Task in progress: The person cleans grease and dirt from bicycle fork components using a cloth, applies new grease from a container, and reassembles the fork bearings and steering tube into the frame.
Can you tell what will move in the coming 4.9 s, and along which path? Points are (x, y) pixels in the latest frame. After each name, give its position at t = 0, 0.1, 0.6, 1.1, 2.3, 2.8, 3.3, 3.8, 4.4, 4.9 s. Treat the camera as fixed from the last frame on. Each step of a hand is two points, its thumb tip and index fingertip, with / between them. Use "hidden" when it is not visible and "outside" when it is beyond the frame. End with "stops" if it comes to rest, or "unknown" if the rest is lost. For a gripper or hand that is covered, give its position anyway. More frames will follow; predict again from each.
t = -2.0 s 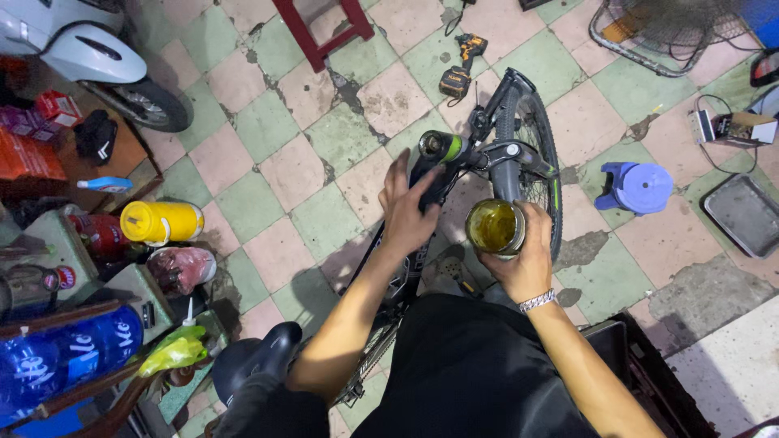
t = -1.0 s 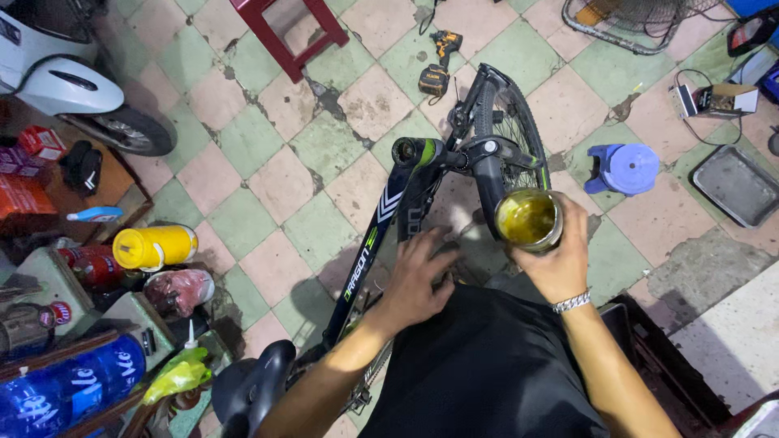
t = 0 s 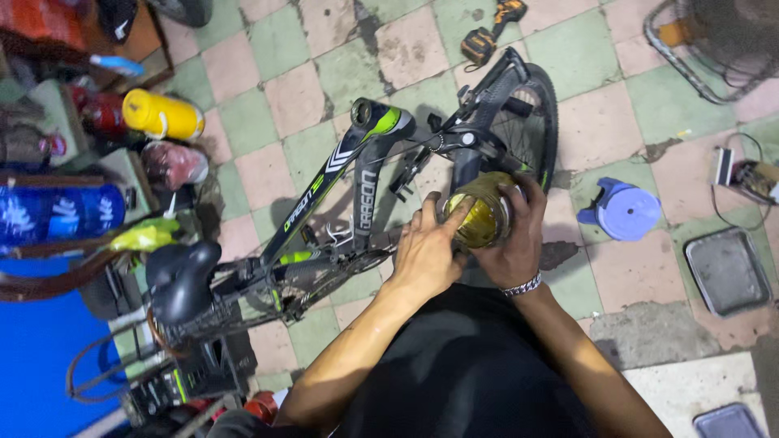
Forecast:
open jar of yellow grease: (483, 213) (484, 213) (492, 207) (523, 206) (519, 215) stops
left hand: (461, 260)/(468, 199) (465, 263)/(472, 201) (477, 254)/(484, 206) (451, 191)/(456, 172) (458, 169)/(440, 142) (474, 175)/(450, 147) (480, 169)/(459, 140) (467, 167)/(452, 142) stops
right hand: (458, 231)/(506, 184) (461, 234)/(505, 186) (475, 227)/(515, 180) (511, 226)/(546, 174) (512, 238)/(534, 185) stops

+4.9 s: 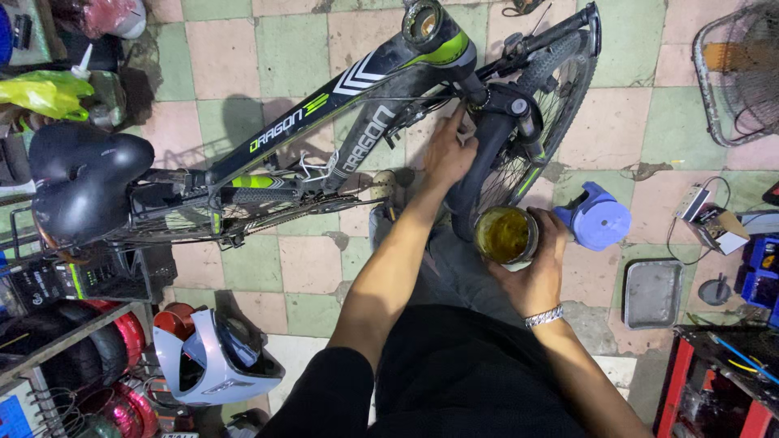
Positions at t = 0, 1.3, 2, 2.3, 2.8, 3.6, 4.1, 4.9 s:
open jar of yellow grease: (505, 235) (505, 238) (507, 238) (509, 238) (510, 239) (509, 242) (513, 245) (534, 239)
left hand: (474, 141)/(464, 99) (469, 135)/(460, 100) (467, 131)/(463, 99) (469, 138)/(469, 105) (476, 138)/(473, 107) (475, 145)/(493, 100) (465, 152)/(482, 108) (463, 196)/(472, 169)
right hand: (489, 258)/(538, 210) (491, 261)/(535, 212) (492, 263)/(536, 213) (492, 261)/(537, 212) (496, 264)/(540, 215) (494, 264)/(539, 218) (496, 265)/(543, 219) (507, 259)/(569, 215)

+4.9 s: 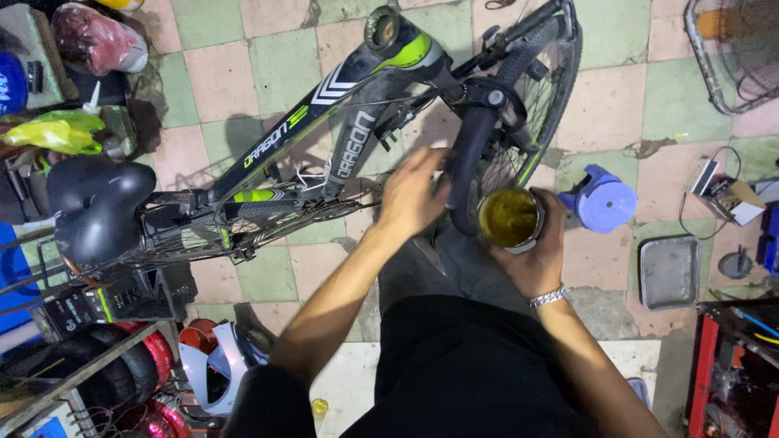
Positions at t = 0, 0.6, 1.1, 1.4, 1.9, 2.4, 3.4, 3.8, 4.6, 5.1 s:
open jar of yellow grease: (510, 219) (503, 229) (502, 220) (528, 210) (525, 213) (527, 213) (528, 214) (525, 215) (515, 219) (590, 230)
left hand: (440, 186)/(446, 160) (488, 291)/(486, 217) (486, 285)/(488, 224) (456, 223)/(461, 174) (445, 155)/(448, 98) (459, 160)/(448, 99) (458, 166)/(444, 113) (469, 159)/(447, 109) (426, 199)/(429, 180) (469, 204)/(478, 194)
right hand: (488, 241)/(539, 192) (474, 245)/(536, 206) (483, 233)/(542, 200) (498, 224)/(570, 187) (501, 230)/(566, 188) (501, 230)/(565, 186) (500, 232)/(566, 187) (502, 234)/(565, 189) (490, 239)/(551, 189) (549, 242)/(635, 215)

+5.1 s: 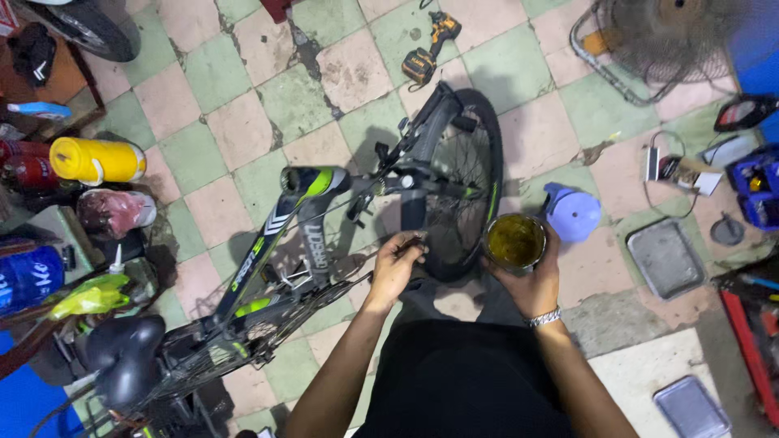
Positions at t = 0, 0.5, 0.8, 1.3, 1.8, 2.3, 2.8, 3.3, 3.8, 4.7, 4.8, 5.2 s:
open jar of yellow grease: (515, 242) (667, 151) (663, 79) (496, 52) (366, 116) (427, 193) (457, 300) (438, 342) (434, 362) (425, 364) stops
left hand: (418, 246)/(423, 235) (553, 168)/(554, 161) (568, 149)/(567, 140) (479, 152)/(478, 152) (459, 183)/(451, 189) (490, 196)/(484, 215) (485, 269)/(463, 315) (446, 299)/(445, 332) (492, 358)/(483, 371) (470, 337)/(474, 372) (472, 337)/(474, 375) (475, 334)/(473, 366)
right hand: (487, 261)/(543, 220) (646, 185)/(686, 120) (652, 120)/(670, 59) (522, 76)/(475, 36) (401, 115)/(349, 124) (452, 174)/(405, 214) (472, 281)/(436, 329) (442, 321)/(423, 369) (445, 341)/(415, 383) (434, 343)/(406, 385) stops

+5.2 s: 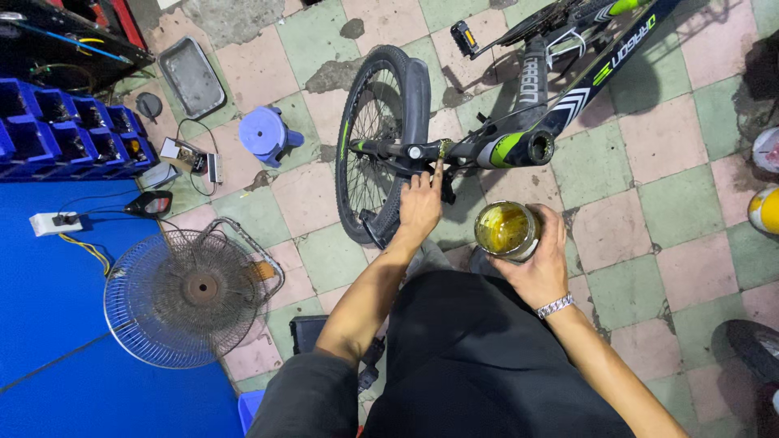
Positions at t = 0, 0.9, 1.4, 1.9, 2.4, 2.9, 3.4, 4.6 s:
open jar of yellow grease: (508, 231) (513, 235) (515, 239) (520, 239) (527, 240) (530, 245) (528, 236) (562, 288)
left hand: (433, 193)/(435, 157) (433, 189)/(442, 161) (435, 178)/(442, 154) (431, 173)/(445, 152) (433, 166)/(450, 151) (435, 156)/(458, 144) (438, 199)/(451, 167) (563, 309)/(550, 285)
right hand: (492, 256)/(537, 204) (496, 260)/(541, 209) (499, 264)/(545, 214) (503, 264)/(551, 216) (507, 263)/(559, 218) (509, 268)/(560, 224) (515, 262)/(553, 209) (569, 294)/(551, 274)

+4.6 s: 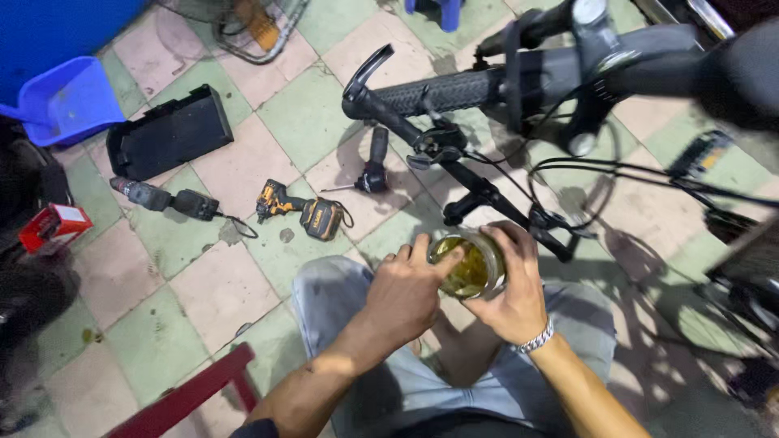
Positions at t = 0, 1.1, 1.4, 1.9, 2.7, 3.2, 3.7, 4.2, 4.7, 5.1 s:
open jar of yellow grease: (469, 264) (477, 204) (478, 206) (477, 202) stops
left hand: (433, 288)/(464, 247) (462, 82)/outside (486, 68)/outside (494, 49)/outside (494, 46)/outside outside outside outside outside outside
right hand: (459, 287)/(490, 225) (461, 228)/(505, 163) (465, 229)/(507, 165) (470, 231)/(504, 162) (474, 230)/(503, 163) (473, 229)/(500, 163) (476, 227)/(512, 161) (473, 227)/(502, 161) stops

